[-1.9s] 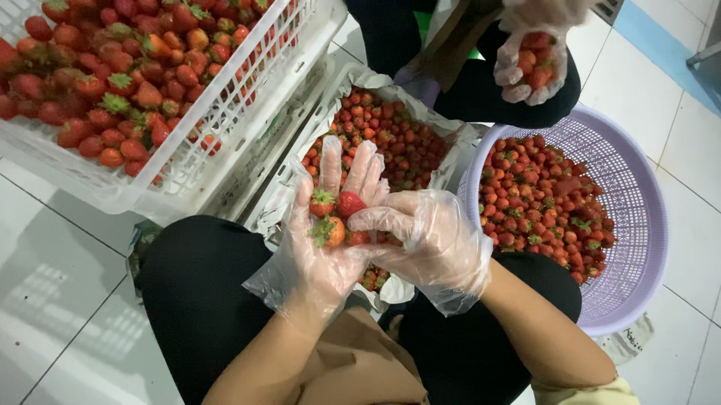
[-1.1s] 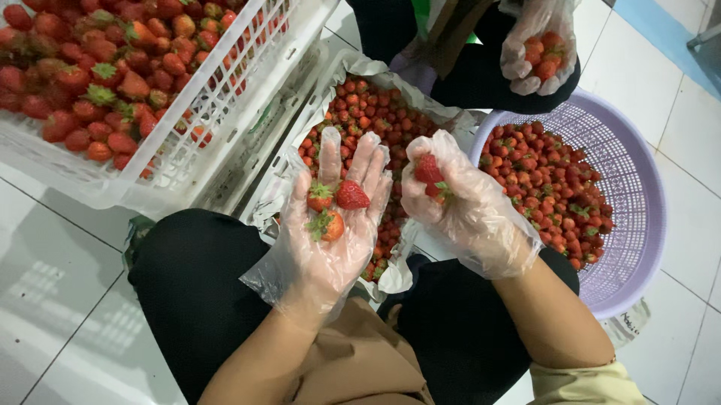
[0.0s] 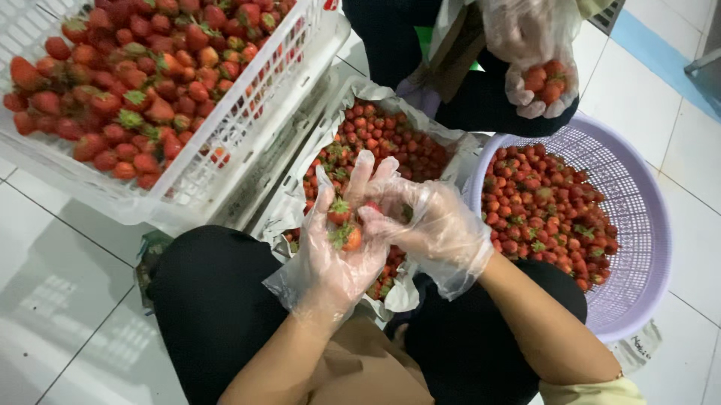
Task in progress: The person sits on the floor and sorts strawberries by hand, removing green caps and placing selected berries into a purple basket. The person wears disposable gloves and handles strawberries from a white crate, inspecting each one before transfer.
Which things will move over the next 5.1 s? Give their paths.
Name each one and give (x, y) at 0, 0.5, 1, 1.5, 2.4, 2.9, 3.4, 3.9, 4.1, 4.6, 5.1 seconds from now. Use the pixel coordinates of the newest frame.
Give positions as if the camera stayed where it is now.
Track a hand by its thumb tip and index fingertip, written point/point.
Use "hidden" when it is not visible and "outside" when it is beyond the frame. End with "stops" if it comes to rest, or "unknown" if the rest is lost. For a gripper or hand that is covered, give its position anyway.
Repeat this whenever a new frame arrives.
small strawberry with green cap: (339, 211) (338, 208) (344, 211) (349, 215) (351, 214) (371, 216) (469, 207) hidden hidden hidden hidden
orange-red strawberry: (348, 237) (344, 236) (348, 238) (373, 221) (412, 205) (396, 232) (470, 179) hidden hidden hidden hidden
dark red strawberry: (371, 210) (446, 170) (453, 183) (400, 226) (429, 226) (411, 245) hidden hidden hidden hidden hidden
left hand: (327, 204)/(357, 166) (322, 188)/(362, 152) (330, 186)/(360, 156) (325, 190)/(345, 159) (331, 190)/(355, 156) (334, 189)/(354, 152) (282, 183)/(320, 144) (244, 179)/(271, 135) (240, 183)/(266, 140) (256, 180)/(279, 140) (264, 182)/(285, 143)
right hand: (370, 223)/(367, 204) (462, 155)/(422, 187) (486, 161)/(438, 168) (367, 242)/(365, 234) (430, 182)/(396, 206) (388, 200)/(376, 197) (443, 202)/(442, 187) (407, 196)/(409, 172) (325, 239)/(320, 209) (277, 216)/(282, 177) (294, 223)/(294, 189)

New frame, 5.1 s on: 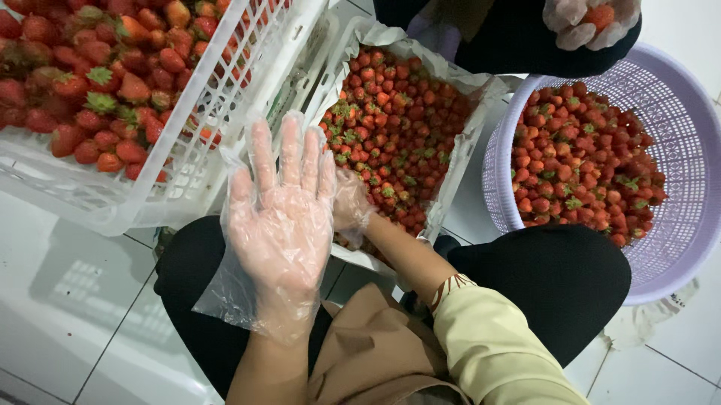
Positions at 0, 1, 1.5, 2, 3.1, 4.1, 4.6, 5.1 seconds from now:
left hand: (235, 171)/(258, 119) (239, 168)/(260, 120) (240, 167)/(260, 120) (236, 166)/(253, 119) (238, 166)/(256, 123) (345, 159)/(367, 144) (338, 168)/(357, 144) (346, 173)/(371, 152)
right hand: (292, 200)/(288, 162) (316, 223)/(305, 180) (311, 225)/(304, 188) (312, 211)/(318, 198) (320, 222)/(317, 204) (378, 227)/(355, 187) (412, 196)/(377, 176) (405, 180)/(396, 163)

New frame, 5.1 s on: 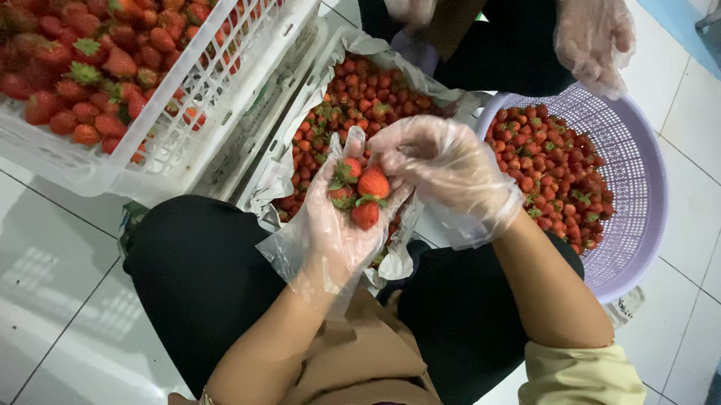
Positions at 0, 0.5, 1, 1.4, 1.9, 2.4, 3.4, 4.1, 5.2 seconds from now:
small orange-red strawberry: hidden (407, 144) (417, 132) (415, 128) (413, 125) (412, 134) (415, 164) (397, 182) hidden
large red strawberry: (373, 183) (355, 179) (358, 181) (359, 180) (357, 180) (357, 179) (409, 139) hidden hidden
round red strawberry: (365, 214) (348, 212) (350, 215) (351, 214) (350, 214) (350, 212) (350, 211) (362, 220) (353, 216)
red strawberry with leafy cap: (341, 196) (323, 194) (325, 196) (326, 196) (325, 195) (325, 194) (327, 195) (343, 198) (333, 193)
small red strawberry: (348, 170) (329, 167) (332, 169) (332, 167) (331, 167) (331, 166) (333, 168) hidden (380, 144)
left hand: (331, 159)/(356, 139) (314, 156)/(337, 135) (317, 156)/(342, 134) (315, 156)/(344, 131) (317, 154)/(343, 137) (316, 154)/(341, 137) (313, 155)/(342, 136) (336, 159)/(358, 160) (326, 157)/(352, 131)
right hand: (387, 163)/(379, 146) (428, 126)/(405, 106) (440, 103)/(400, 121) (442, 101)/(402, 121) (439, 100)/(399, 111) (426, 114)/(400, 126) (431, 118)/(391, 130) (360, 193)/(346, 166) (393, 144)/(392, 147)

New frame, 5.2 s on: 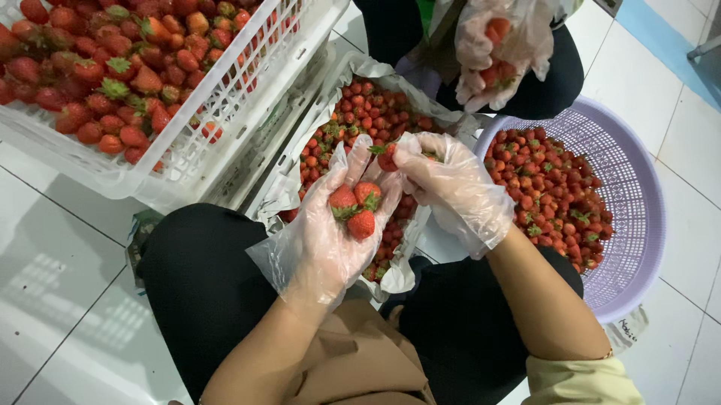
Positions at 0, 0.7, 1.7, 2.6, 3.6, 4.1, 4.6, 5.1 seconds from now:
small orange-red strawberry: hidden hidden (435, 156) (430, 160) (409, 141) (397, 130) (471, 180) (469, 187)
large red strawberry: hidden (419, 172) hidden hidden hidden (400, 99) (478, 145) (465, 141)
round red strawberry: (360, 224) (358, 226) (359, 229) (357, 227) (346, 216) (346, 220) (351, 219) (355, 224)
red strawberry with leafy cap: (342, 201) (339, 202) (341, 205) (338, 204) (324, 203) (322, 206) (330, 205) (335, 206)
orange-red strawberry: (368, 195) (367, 197) (370, 197) (367, 196) (346, 195) (345, 197) (353, 197) (359, 197)
left hand: (337, 167)/(362, 144) (335, 166)/(361, 144) (337, 172)/(360, 153) (333, 165)/(366, 143) (316, 175)/(337, 151) (315, 179)/(334, 154) (328, 180)/(347, 154) (334, 178)/(355, 149)
right hand: (400, 157)/(399, 160) (408, 137)/(401, 156) (397, 152)/(391, 154) (391, 166)/(389, 160) (390, 116)/(387, 141) (437, 42)/(377, 77) (517, 146)/(455, 117) (500, 112)/(437, 119)

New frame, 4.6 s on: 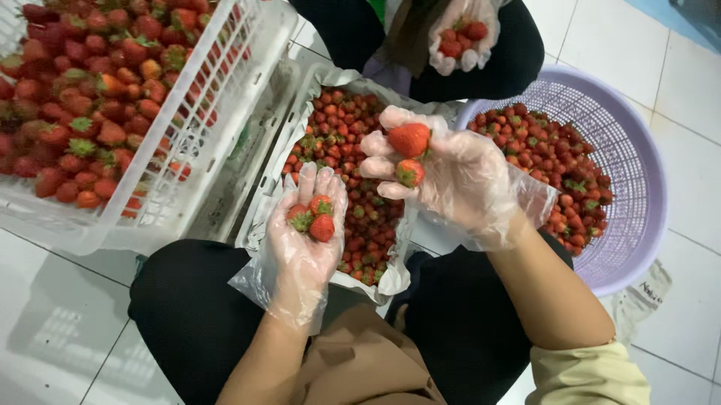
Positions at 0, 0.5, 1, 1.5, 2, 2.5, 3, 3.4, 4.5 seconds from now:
small orange-red strawberry: (409, 173) (411, 180) hidden hidden hidden (383, 211) (382, 212) (390, 204) (386, 202)
large red strawberry: (409, 139) (399, 137) hidden hidden hidden (373, 198) (373, 197) (378, 189) (374, 191)
orange-red strawberry: (321, 206) (324, 206) (329, 207) (326, 202) (327, 201) (348, 178) (348, 177) (359, 164) (355, 165)
left hand: (292, 194)/(309, 166) (294, 192)/(313, 161) (285, 186)/(317, 156) (282, 186)/(319, 157) (282, 185)/(319, 159) (282, 189)/(320, 154) (278, 185)/(320, 152) (276, 188)/(320, 151) (271, 190)/(316, 150)
right hand: (441, 135)/(385, 116) (424, 104)/(370, 121) (344, 198)/(343, 194) (334, 202)/(328, 208) (333, 202)/(330, 212) (361, 160)/(356, 183) (362, 158)/(357, 184) (375, 134)/(356, 172) (371, 138)/(356, 176)

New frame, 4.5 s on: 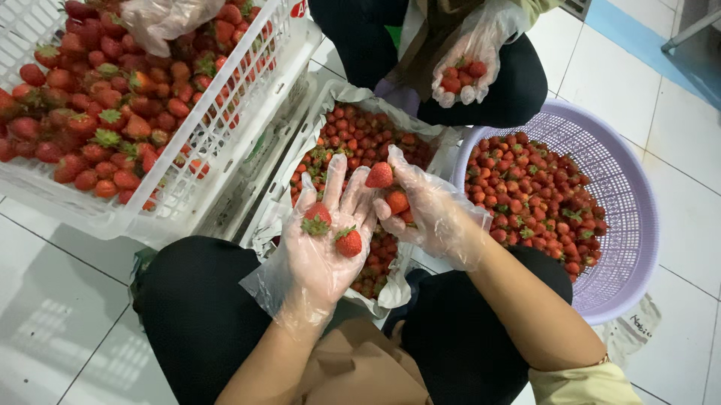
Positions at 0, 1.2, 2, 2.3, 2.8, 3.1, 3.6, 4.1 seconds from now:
large red strawberry: (397, 201) (403, 199) (400, 197) (396, 198) (414, 189) (419, 203) hidden hidden
orange-red strawberry: (380, 175) (385, 172) (376, 189) (373, 189) (390, 184) (391, 198) (476, 167) hidden
left hand: (300, 193)/(343, 158) (301, 195)/(344, 159) (299, 195)/(331, 166) (300, 197)/(331, 162) (303, 194)/(342, 158) (302, 192)/(342, 159) (298, 191)/(336, 159) (300, 196)/(331, 166)
right hand: (398, 151)/(379, 186) (404, 148)/(380, 179) (422, 141)/(366, 166) (419, 143)/(363, 168) (382, 202)/(384, 176) (381, 219)/(392, 185) (450, 195)/(446, 179) (341, 269)/(337, 223)

